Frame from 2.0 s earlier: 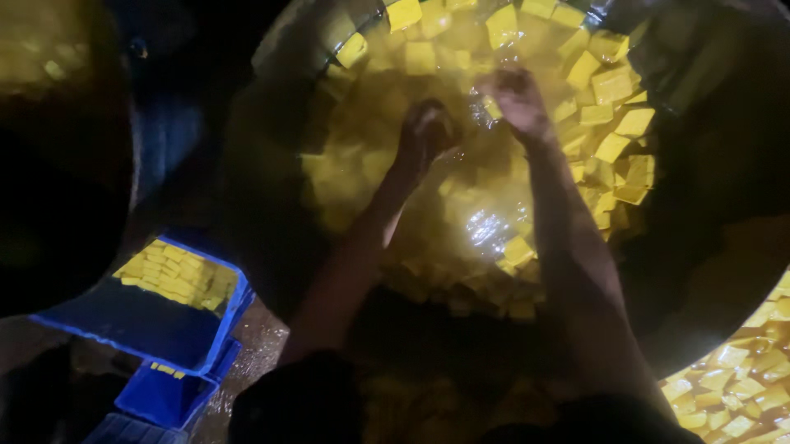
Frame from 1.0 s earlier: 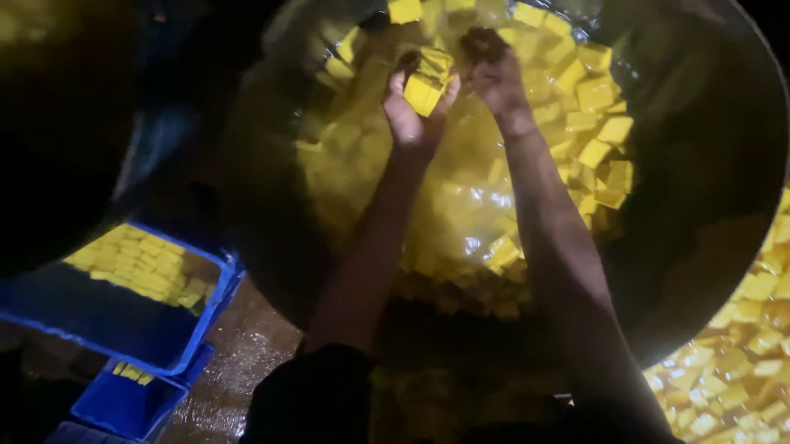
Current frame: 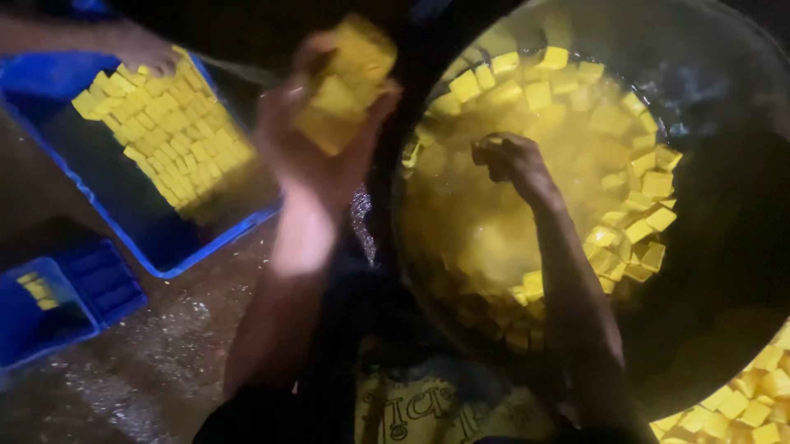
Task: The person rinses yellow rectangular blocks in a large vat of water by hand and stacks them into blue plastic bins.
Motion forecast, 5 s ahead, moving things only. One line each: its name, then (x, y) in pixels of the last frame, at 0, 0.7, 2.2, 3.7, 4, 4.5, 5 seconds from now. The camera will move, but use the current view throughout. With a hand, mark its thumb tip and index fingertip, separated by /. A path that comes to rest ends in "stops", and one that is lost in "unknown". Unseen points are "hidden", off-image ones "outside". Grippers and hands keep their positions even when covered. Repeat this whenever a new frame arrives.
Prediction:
stack of yellow blocks: (344, 84) (291, 187) hidden hidden hidden hidden hidden
stack of yellow blocks: hidden hidden hidden (532, 177) (569, 207) (553, 180) (539, 118)
left hand: (291, 85)/(330, 47) (285, 179)/(310, 155) (405, 261)/(433, 237) (521, 179)/(523, 170) (545, 183)/(555, 185) (540, 167)/(547, 159) (516, 98)/(542, 91)
right hand: (480, 150)/(476, 146) (280, 209)/(270, 176) (505, 288)/(518, 263) (580, 203)/(577, 193) (588, 221)/(591, 207) (578, 157)/(590, 152) (530, 171)/(530, 184)

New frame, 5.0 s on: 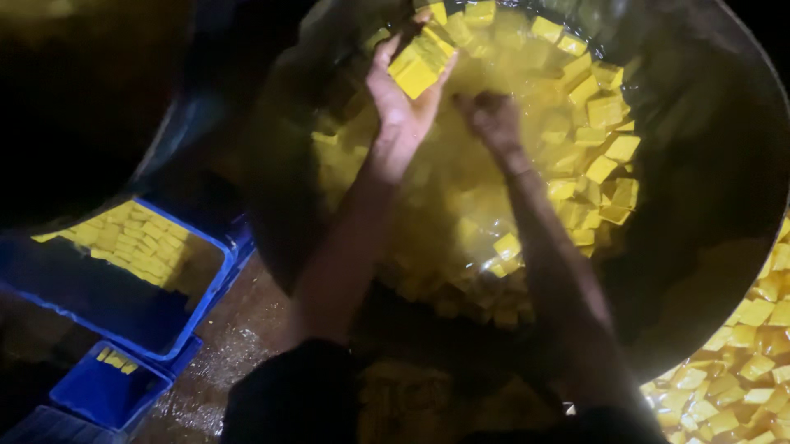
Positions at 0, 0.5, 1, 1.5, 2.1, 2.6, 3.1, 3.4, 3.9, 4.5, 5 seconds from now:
stack of yellow blocks: (421, 62) (225, 105) (138, 211) (202, 220) (216, 198) (203, 202) hidden hidden hidden hidden hidden
left hand: (397, 43)/(422, 22) (210, 111)/(240, 48) (134, 209)/(149, 157) (234, 195)/(245, 160) (188, 187)/(234, 171) (226, 193)/(212, 188) (527, 188)/(543, 169) (503, 168)/(511, 159) (502, 130)/(501, 129) (510, 111)/(508, 109) (510, 50)/(524, 47)
right hand: (462, 108)/(469, 121) (453, 138)/(463, 132) (437, 107)/(428, 94) (248, 231)/(232, 207) (215, 200)/(243, 188) (222, 232)/(234, 204) (548, 180)/(567, 164) (501, 190)/(509, 181) (556, 132)/(560, 130) (565, 105)/(557, 105) (587, 88)/(585, 55)

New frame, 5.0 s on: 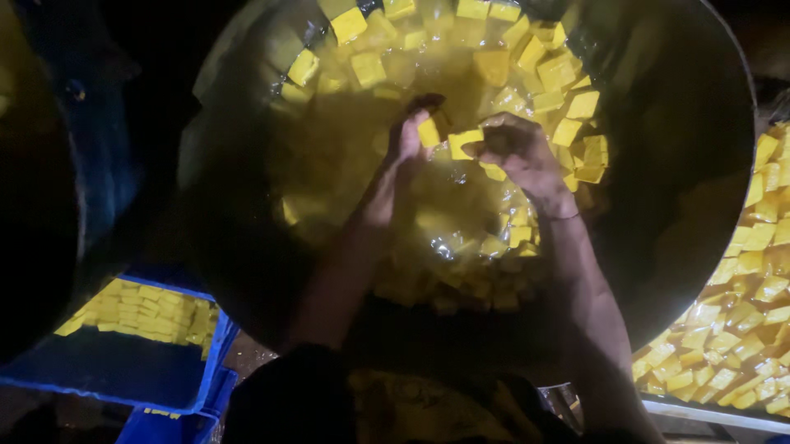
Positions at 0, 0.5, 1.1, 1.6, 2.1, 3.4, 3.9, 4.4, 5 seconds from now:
stack of yellow blocks: (431, 130) (411, 136) (354, 101) (224, 241) (239, 316) (267, 315) hidden hidden hidden
left hand: (425, 110)/(438, 101) (390, 106)/(407, 87) (316, 96)/(341, 69) (230, 271)/(190, 250) (214, 337)/(219, 293) (279, 317)/(276, 313) (380, 262)/(368, 253) (457, 193)/(460, 175) (447, 171)/(437, 157)
right hand: (496, 161)/(484, 122) (415, 116)/(414, 79) (439, 123)/(428, 105) (426, 144)/(420, 140) (262, 358)/(228, 345) (233, 326)/(245, 310) (463, 312)/(460, 271) (493, 219)/(494, 216) (438, 135)/(436, 128)

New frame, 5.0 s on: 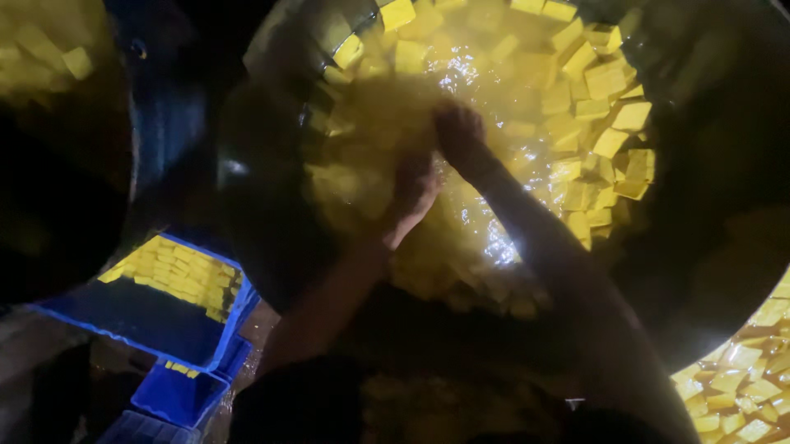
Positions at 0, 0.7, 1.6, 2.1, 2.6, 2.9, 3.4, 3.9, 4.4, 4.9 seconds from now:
stack of yellow blocks: hidden (445, 150) (323, 41) (168, 95) (123, 209) (174, 226) (205, 201) (200, 218) hidden hidden
left hand: (437, 170)/(432, 152) (444, 119)/(460, 118) (284, 25)/(310, 10) (88, 100)/(118, 41) (79, 223)/(89, 190) (151, 221)/(163, 190) (158, 197)/(209, 178) (219, 190)/(240, 188) (186, 250)/(165, 228) (452, 160)/(458, 151)
right hand: (442, 130)/(443, 122) (449, 169)/(449, 141) (399, 83)/(404, 72) (373, 113)/(378, 107) (179, 249)/(164, 218) (140, 262)/(130, 232) (141, 218)/(162, 200) (173, 222)/(187, 199) (256, 277)/(259, 248) (462, 192)/(476, 184)

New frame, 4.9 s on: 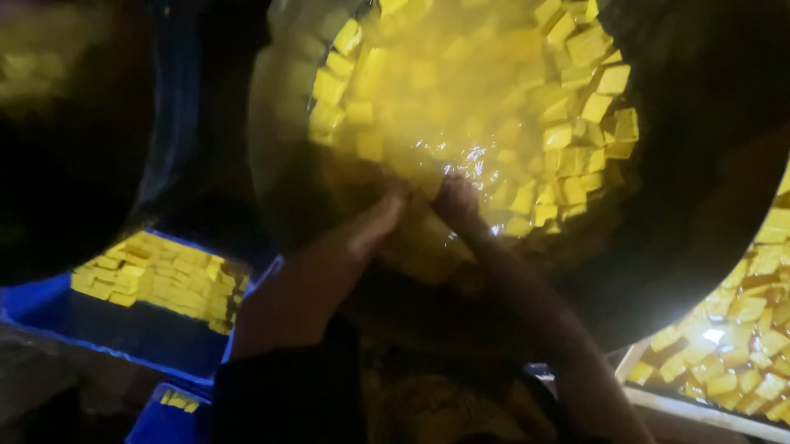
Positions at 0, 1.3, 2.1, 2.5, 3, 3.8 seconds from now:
stack of yellow blocks: hidden (372, 71) outside outside (17, 106) (120, 249)
left hand: (412, 163)/(416, 153) (367, 49)/(382, 42) outside outside outside (129, 234)/(140, 205)
right hand: (433, 196)/(446, 184) (396, 87)/(395, 63) (367, 125)/(360, 101) (355, 104)/(357, 101) (316, 107)/(301, 93) (75, 280)/(56, 250)

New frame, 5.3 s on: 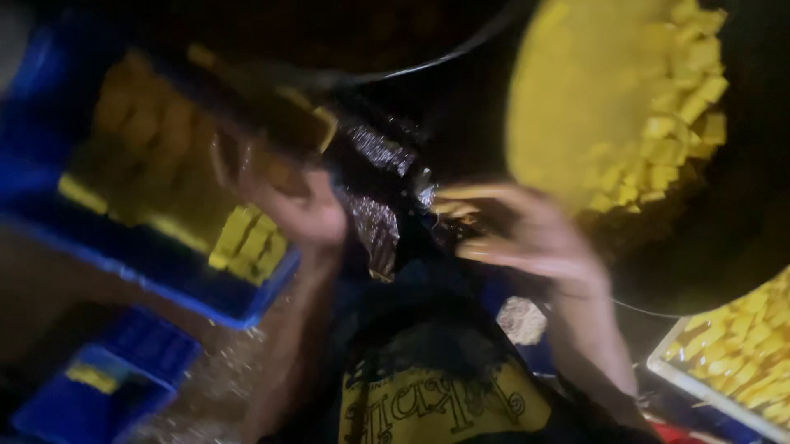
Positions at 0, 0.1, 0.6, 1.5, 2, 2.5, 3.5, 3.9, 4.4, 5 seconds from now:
stack of yellow blocks: hidden hidden hidden hidden (539, 99) (566, 78) outside outside (320, 74) (271, 158)
left hand: (318, 167)/(264, 150) (459, 140)/(442, 112) (512, 134)/(532, 118) (526, 135)/(528, 124) (543, 74)/(548, 78) (545, 48)/(559, 43) outside outside (252, 108)/(284, 39) (264, 150)/(269, 124)
right hand: (476, 251)/(459, 202) (647, 218)/(653, 174) (538, 134)/(544, 122) (623, 74)/(630, 56) (593, 40)/(596, 28) (618, 89)/(608, 64) (517, 46)/(508, 25) (475, 67)/(474, 62) (477, 79)/(472, 63) (280, 200)/(263, 142)

